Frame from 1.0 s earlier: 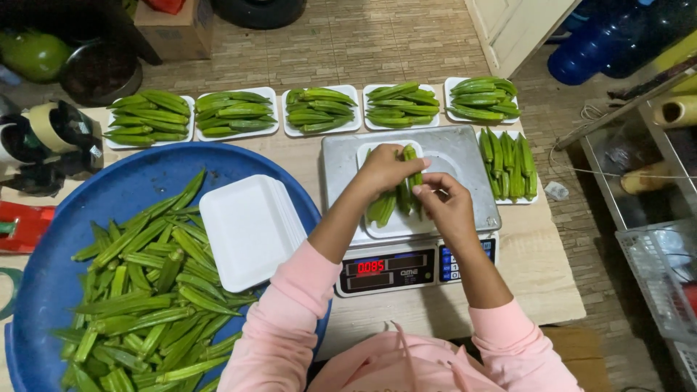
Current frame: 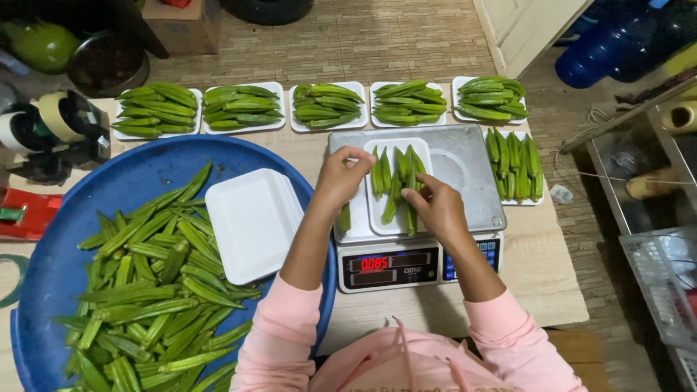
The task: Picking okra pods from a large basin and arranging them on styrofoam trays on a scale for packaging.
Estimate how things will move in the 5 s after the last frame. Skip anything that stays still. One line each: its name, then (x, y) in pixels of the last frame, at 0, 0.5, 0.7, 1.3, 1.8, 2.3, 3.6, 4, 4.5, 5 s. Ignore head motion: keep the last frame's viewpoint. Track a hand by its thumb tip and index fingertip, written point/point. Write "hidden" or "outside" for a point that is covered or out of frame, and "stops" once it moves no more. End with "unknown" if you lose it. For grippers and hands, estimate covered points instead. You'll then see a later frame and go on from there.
small bunch of green okra pods: (344, 215) (347, 217) (347, 211) (347, 210) (398, 212) (399, 196) (392, 186) (392, 185) (388, 198) (388, 198)
green okra pod: (412, 194) (418, 184) (410, 180) (402, 170) stops
left hand: (371, 160)/(369, 157) (371, 165)/(372, 162) (362, 165)/(362, 157) (359, 162)/(359, 156) (427, 201)/(421, 191) (398, 158)/(385, 148) (394, 200)/(381, 188) (394, 196)/(380, 186) (363, 219)/(353, 209) (191, 314)/(175, 299)
right hand: (404, 192)/(417, 178) (417, 173)/(423, 166) (406, 180)/(415, 164) (382, 190)/(393, 174) (414, 186)/(408, 189) (420, 194)/(420, 193) (413, 175)/(417, 163) (419, 174)/(419, 163) (430, 177)/(426, 166) (301, 276)/(298, 270)

